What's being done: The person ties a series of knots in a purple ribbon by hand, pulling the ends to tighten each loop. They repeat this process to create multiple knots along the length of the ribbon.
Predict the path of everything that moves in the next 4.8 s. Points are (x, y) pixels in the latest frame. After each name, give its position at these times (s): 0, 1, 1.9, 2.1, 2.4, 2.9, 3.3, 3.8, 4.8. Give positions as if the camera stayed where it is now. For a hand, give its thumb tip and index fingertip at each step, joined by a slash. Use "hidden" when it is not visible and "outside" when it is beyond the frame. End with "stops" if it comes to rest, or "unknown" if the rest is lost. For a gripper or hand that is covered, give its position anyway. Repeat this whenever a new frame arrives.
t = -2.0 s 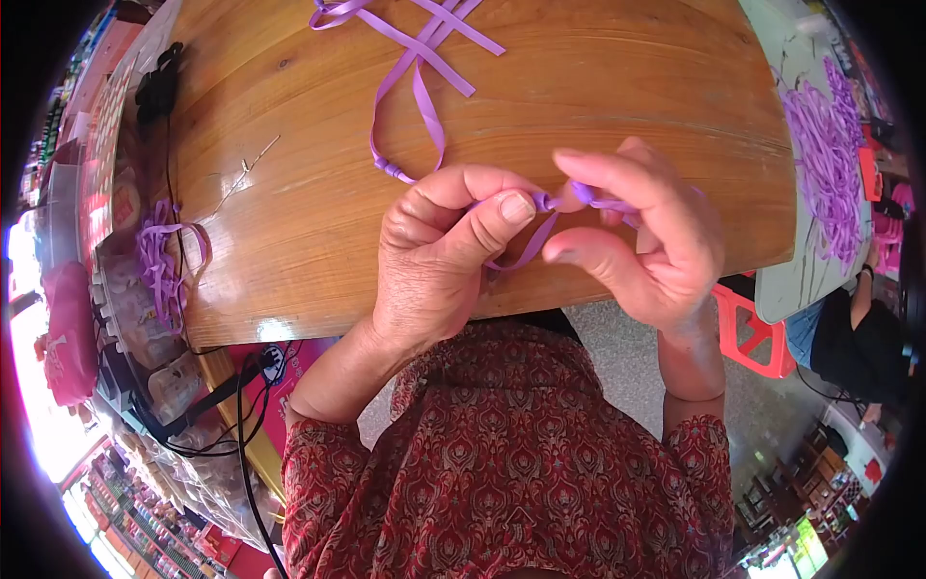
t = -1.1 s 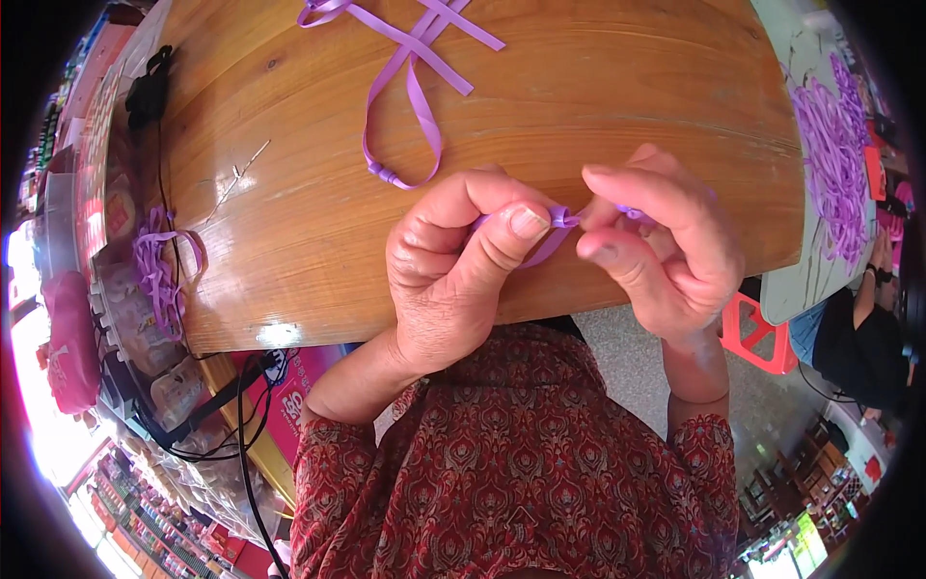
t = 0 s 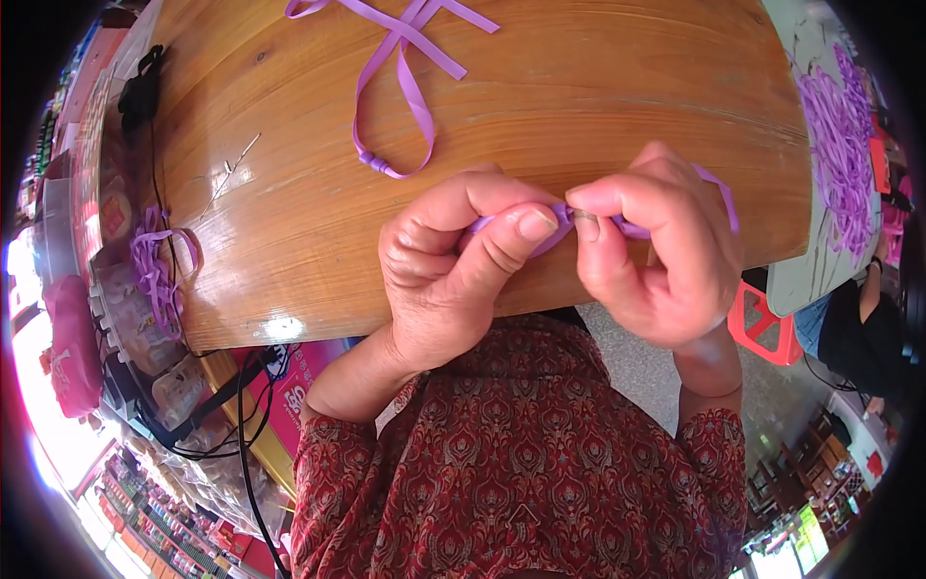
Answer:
left hand: (536, 218)/(545, 218) (550, 214)/(549, 190) (554, 224)/(554, 198) (552, 225)/(553, 200) (558, 234)/(558, 204) (556, 239)/(553, 207) (558, 241)/(556, 214) (562, 250)/(560, 221) (558, 244)/(556, 222)
right hand: (586, 203)/(595, 184) (596, 215)/(595, 154) (584, 219)/(600, 199) (581, 218)/(593, 193) (579, 227)/(600, 211) (577, 231)/(604, 209) (585, 235)/(602, 211) (586, 242)/(603, 213) (574, 242)/(579, 210)

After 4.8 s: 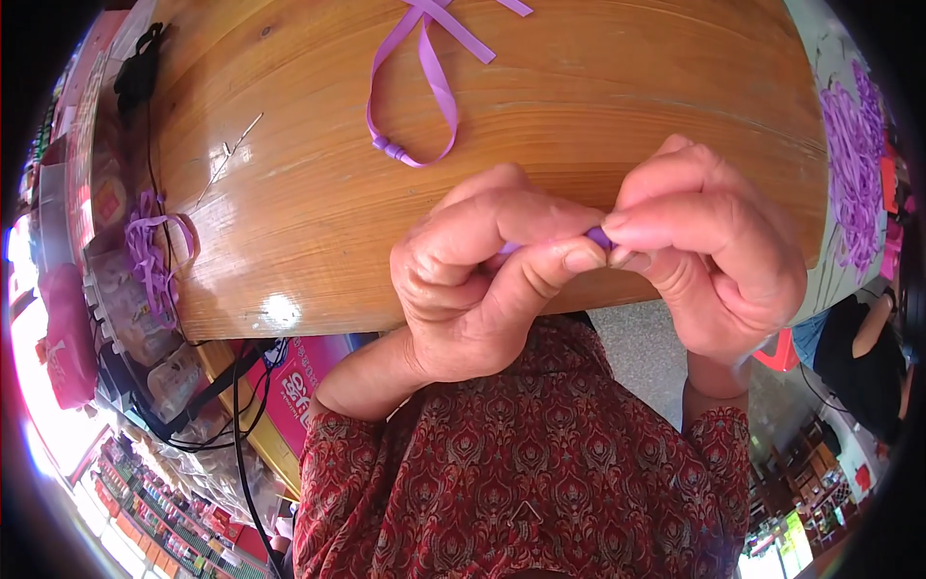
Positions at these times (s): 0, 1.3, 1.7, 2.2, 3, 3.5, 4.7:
purple ribbon with clasp: (598, 237) (640, 306) (645, 347) (638, 296) (670, 267) (793, 272) hidden
purple ribbon with clasp: (433, 68) (433, 68) (433, 68) (433, 68) (433, 68) (433, 68) outside
left hand: (591, 253)/(592, 231) (639, 326)/(629, 300) (638, 379)/(635, 340) (638, 324)/(631, 304) (619, 276)/(624, 233) (566, 174)/(572, 171) (647, 231)/(634, 216)
right hand: (611, 255)/(620, 222) (649, 324)/(674, 285) (631, 361)/(659, 336) (666, 307)/(641, 344) (693, 303)/(687, 296) (810, 298)/(802, 293) outside

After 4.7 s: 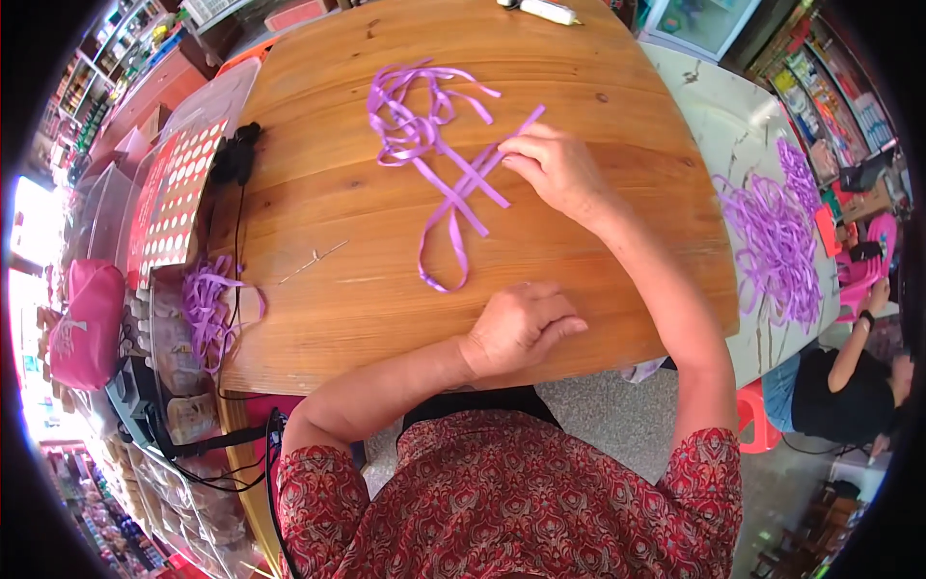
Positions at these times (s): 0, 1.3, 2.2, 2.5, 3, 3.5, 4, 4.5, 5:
purple ribbon with clasp: (459, 198) (497, 218) (527, 228) (461, 213) (496, 203) (465, 208) (469, 208) (465, 202) (474, 202)
left hand: (577, 326)/(569, 319) (559, 286)/(554, 243) (503, 218)/(500, 176) (541, 258)/(553, 244) (487, 209)/(489, 190) (539, 259)/(540, 242) (525, 248)/(526, 242) stops
right hand: (508, 161)/(507, 149) (576, 311)/(571, 300) (593, 268)/(591, 257) (553, 257)/(551, 245) (575, 227)/(569, 213) (552, 250)/(545, 233) (582, 234)/(580, 207) (556, 266)/(549, 256) (541, 251)/(528, 228)

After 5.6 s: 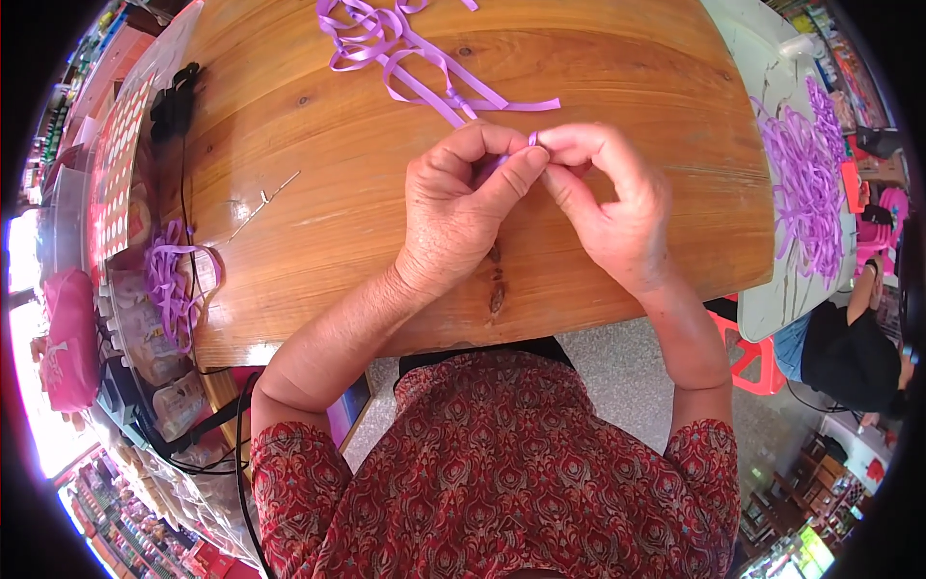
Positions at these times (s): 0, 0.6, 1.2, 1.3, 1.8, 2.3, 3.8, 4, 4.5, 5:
left hand: (535, 159)/(534, 150) (529, 158)/(532, 156) (536, 164)/(532, 156) (537, 166)/(533, 159) (545, 179)/(549, 169) (536, 169)/(540, 157) (556, 201)/(556, 176) (551, 194)/(550, 178) (541, 190)/(540, 176) (540, 182)/(536, 176)
right hand: (549, 165)/(548, 131) (562, 170)/(548, 144) (560, 180)/(568, 153) (560, 178)/(567, 154) (583, 168)/(571, 169) (601, 170)/(603, 150) (600, 181)/(595, 159) (601, 179)/(597, 157) (603, 179)/(597, 149) (566, 196)/(570, 167)

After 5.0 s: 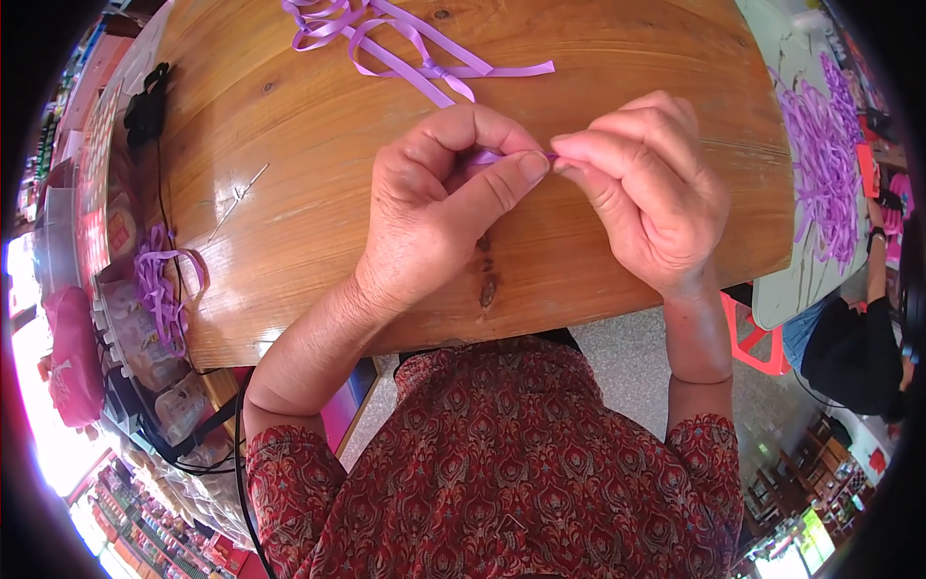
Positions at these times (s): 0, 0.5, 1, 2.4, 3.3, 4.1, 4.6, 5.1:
purple ribbon with clasp: (440, 75) (435, 127) (439, 153) (482, 99) (432, 101) stops
left hand: (532, 160)/(527, 153) (480, 125)/(473, 110) (65, 185)/(63, 177) (372, 119)/(380, 91) (628, 170)/(627, 167) (638, 178)/(647, 159) (640, 178)/(646, 169) (635, 169)/(635, 165)
right hand: (564, 176)/(568, 141) (541, 154)/(543, 100) (614, 185)/(601, 145) (723, 154)/(711, 140) (689, 200)/(693, 179) (657, 181)/(660, 147) (646, 192)/(659, 149) (661, 188)/(658, 154)

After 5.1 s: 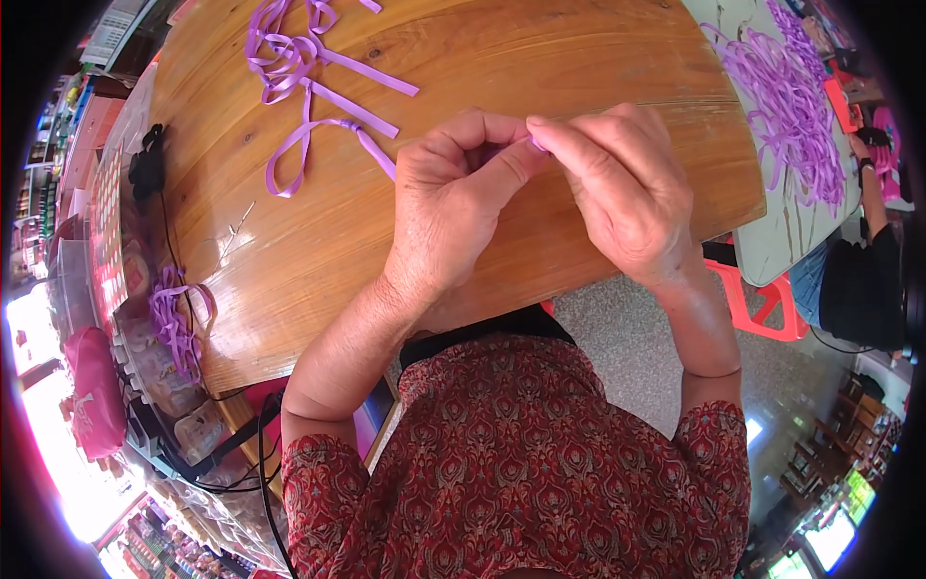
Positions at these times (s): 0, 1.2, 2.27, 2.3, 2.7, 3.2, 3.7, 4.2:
left hand: (537, 141)/(541, 138) (536, 135)/(534, 128) (518, 129)/(524, 127) (517, 127)/(521, 124) (508, 124)/(514, 115) (528, 129)/(525, 134) (527, 130)/(522, 125) (527, 130)/(527, 121)
right hand: (575, 153)/(552, 120) (556, 136)/(560, 126) (556, 140)/(558, 133) (557, 140)/(559, 132) (556, 134)/(556, 123) (551, 129)/(548, 124) (546, 131)/(547, 119) (557, 119)/(546, 116)

